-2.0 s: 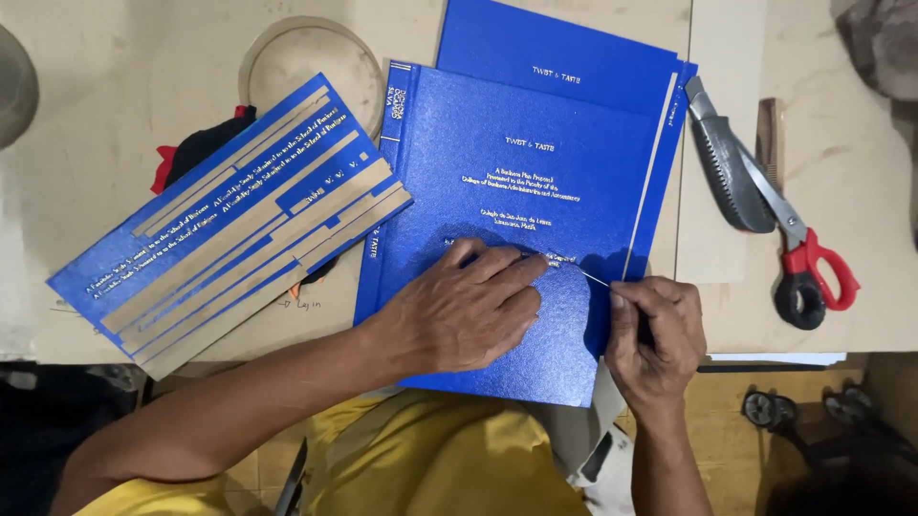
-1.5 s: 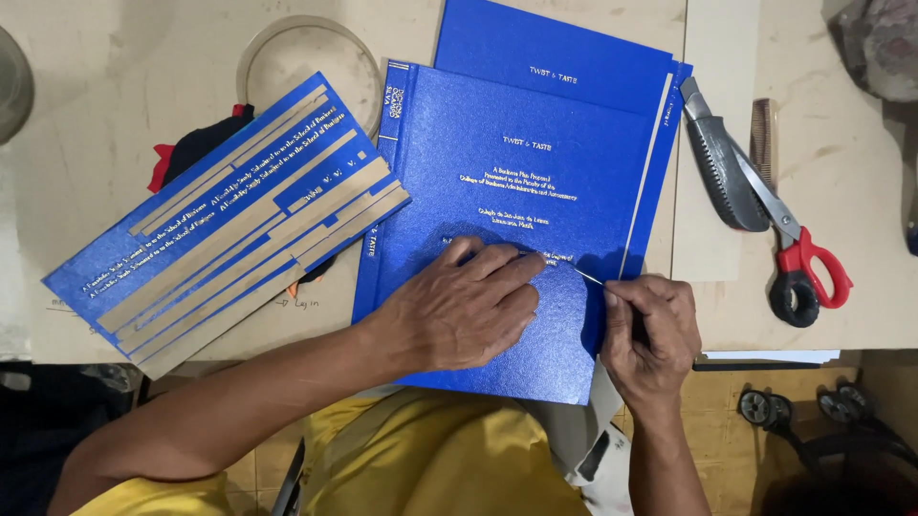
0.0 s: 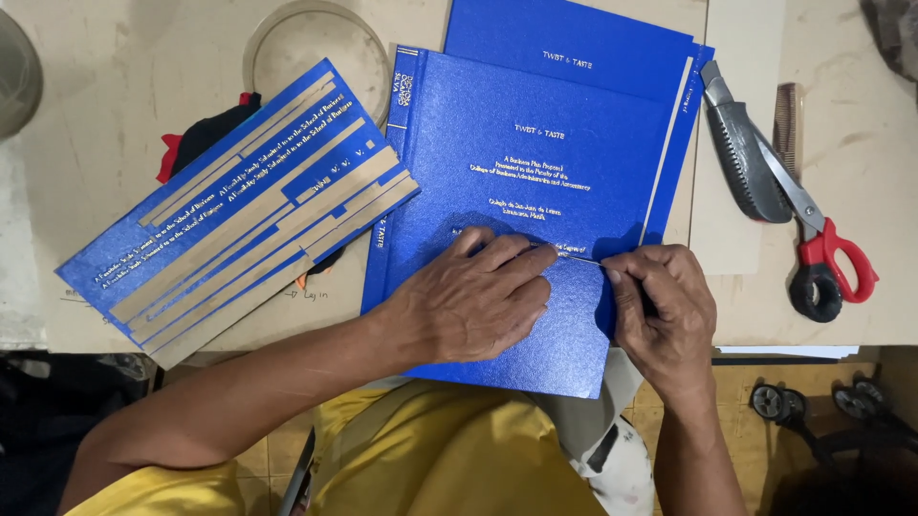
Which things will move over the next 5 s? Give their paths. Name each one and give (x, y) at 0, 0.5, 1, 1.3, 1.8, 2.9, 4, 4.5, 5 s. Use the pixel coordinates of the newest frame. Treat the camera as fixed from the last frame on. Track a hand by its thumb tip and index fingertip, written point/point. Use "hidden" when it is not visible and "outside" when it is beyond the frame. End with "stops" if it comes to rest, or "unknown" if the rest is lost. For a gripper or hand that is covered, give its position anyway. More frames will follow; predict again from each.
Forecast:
thin metal needle: (585, 261) (585, 261) (587, 261) (632, 261) (707, 260) hidden (577, 253) stops
left hand: (542, 308)/(529, 299) (542, 308)/(532, 299) (540, 307)/(535, 298) (537, 318)/(549, 288) (541, 305)/(531, 301) (531, 340)/(538, 337) (485, 292)/(430, 318) stops
right hand: (613, 266)/(604, 263) (613, 265)/(604, 263) (613, 268)/(604, 264) (672, 274)/(666, 269) (705, 287)/(695, 282) (705, 299)/(702, 305) (606, 254)/(608, 251) stops

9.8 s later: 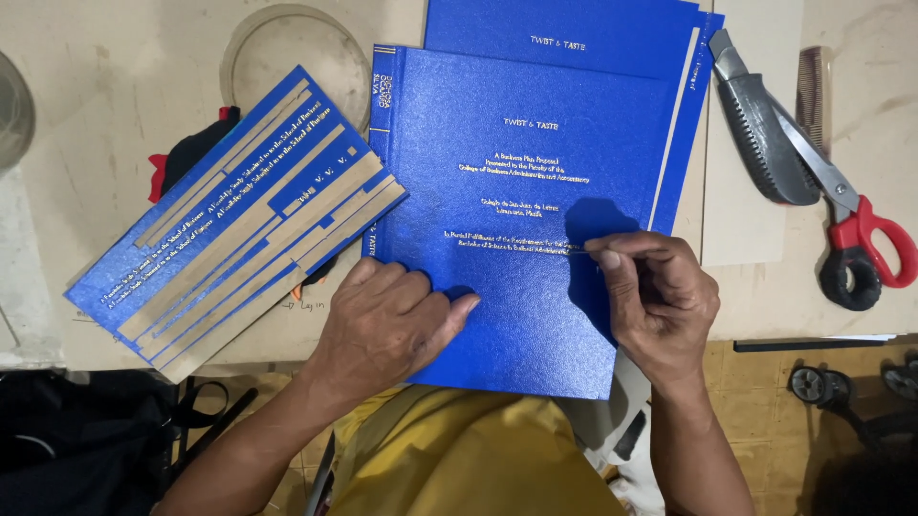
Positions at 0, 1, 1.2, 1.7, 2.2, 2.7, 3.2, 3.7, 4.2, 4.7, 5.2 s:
thin metal needle: (578, 252) (578, 252) (579, 251) (578, 251) (578, 252) (577, 252) (578, 254) (578, 253) (655, 235) (659, 236) (662, 239)
left hand: (480, 297)/(424, 328) (480, 297)/(424, 328) (479, 298)/(423, 329) (481, 298)/(423, 327) (480, 297)/(423, 328) (479, 297)/(422, 327) (479, 299)/(422, 327) (479, 297)/(422, 328) (480, 298)/(421, 327) (463, 322)/(414, 341) (361, 271)/(354, 243)
right hand: (608, 252)/(611, 254) (606, 251)/(609, 248) (609, 248)/(612, 248) (608, 250)/(610, 250) (608, 251)/(611, 248) (607, 249)/(611, 249) (608, 253)/(611, 251) (607, 251)/(612, 251) (676, 233)/(683, 231) (680, 235)/(690, 228) (682, 238)/(691, 230)

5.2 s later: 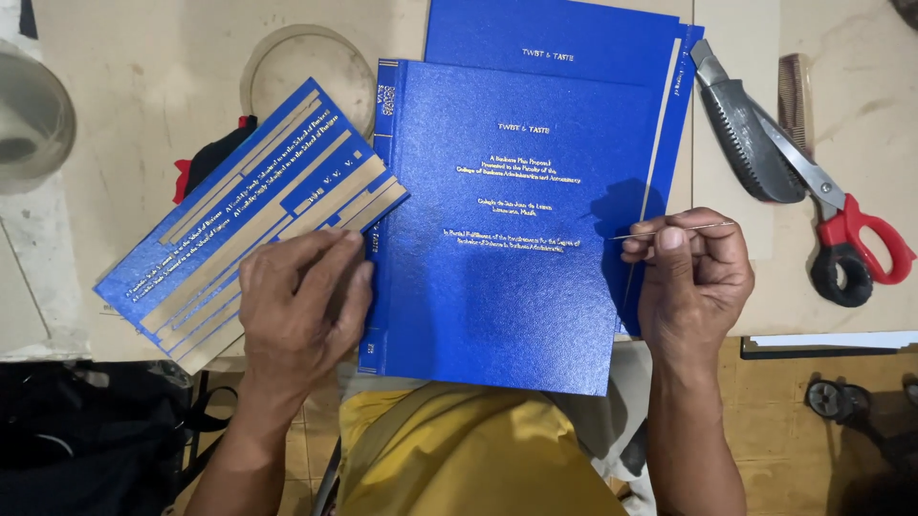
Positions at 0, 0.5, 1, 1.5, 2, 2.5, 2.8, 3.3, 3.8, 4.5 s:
thin metal needle: (648, 234) (649, 234) (650, 234) (650, 234) (658, 234) (622, 240) (603, 234) (572, 223) (539, 211) (541, 208)
blue lettered cardboard with cut strips: (252, 224) (234, 239) (276, 212) (208, 199) stops
orange, black and red cloth pad: (214, 155) (214, 155) (222, 117) (418, 205) (517, 232) (523, 246) (491, 233) (499, 223) stops
left hand: (365, 264)/(357, 237) (354, 294)/(345, 267) (209, 123)/(226, 114) (409, 248)/(426, 194) (549, 281)/(564, 238) (568, 322)/(565, 261) (570, 331)/(542, 282) (557, 325)/(532, 293) (557, 323)/(531, 293) (550, 328)/(533, 282)
right hand: (667, 232)/(676, 224) (673, 226)/(683, 222) (662, 227)/(675, 216) (673, 232)/(677, 218) (675, 230)/(680, 216) (646, 233)/(653, 223) (566, 207)/(565, 192) (555, 202)/(554, 189) (549, 203)/(546, 192) (559, 199)/(560, 189)

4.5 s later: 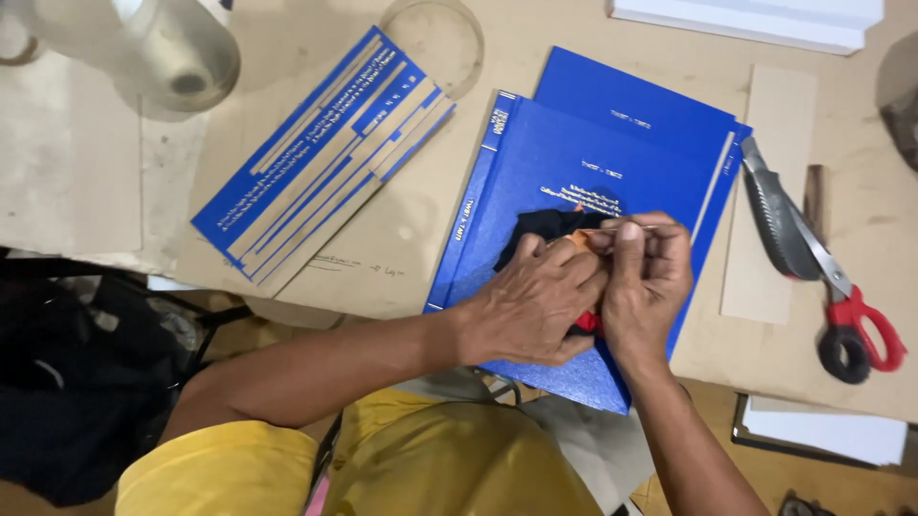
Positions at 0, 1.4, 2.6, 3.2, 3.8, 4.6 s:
orange, black and red cloth pad: (562, 244) (306, 76) stops
clear plastic container with thread: (151, 37) (166, 13) (294, 159) (319, 241) (360, 297) (374, 345)
round translucent plastic lid: (430, 50) (430, 50) (430, 50) (457, 111) (340, 303) (377, 347)
left hand: (599, 336)/(590, 293) (206, 82)/outside (287, 214)/(116, 142) (328, 311)/(198, 191) (367, 359)/(326, 232) (381, 419)/(345, 273)
right hand: (632, 224)/(633, 217) (353, 109)/(356, 72) (310, 128)/(289, 107) (498, 58)/(489, 48) (299, 382)/(282, 271) (336, 457)/(343, 337)

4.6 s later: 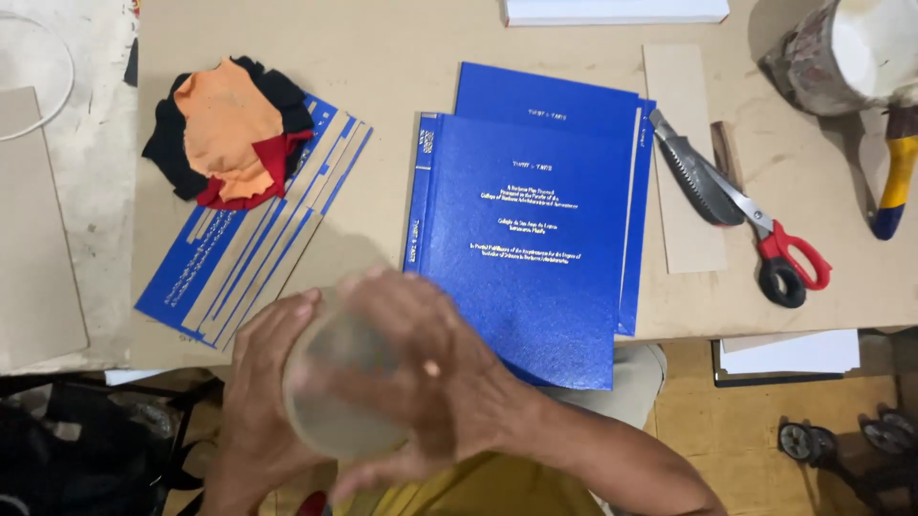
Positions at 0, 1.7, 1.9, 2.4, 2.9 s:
blue hardbound book: (516, 244) (516, 244) (516, 244) (517, 259) (577, 168)
clear plastic container with thread: (351, 380) (274, 69) (265, 47) outside outside
round translucent plastic lid: (351, 380) hidden hidden outside outside
left hand: (370, 449)/(302, 316) (336, 92)/(283, 50) (410, 210)/(339, 137) (452, 216)/(403, 170) (554, 91)/(460, 90)
right hand: (330, 498)/(309, 377) (617, 469)/(596, 473) (629, 397)/(591, 385) (584, 387)/(563, 375) (663, 268)/(657, 251)

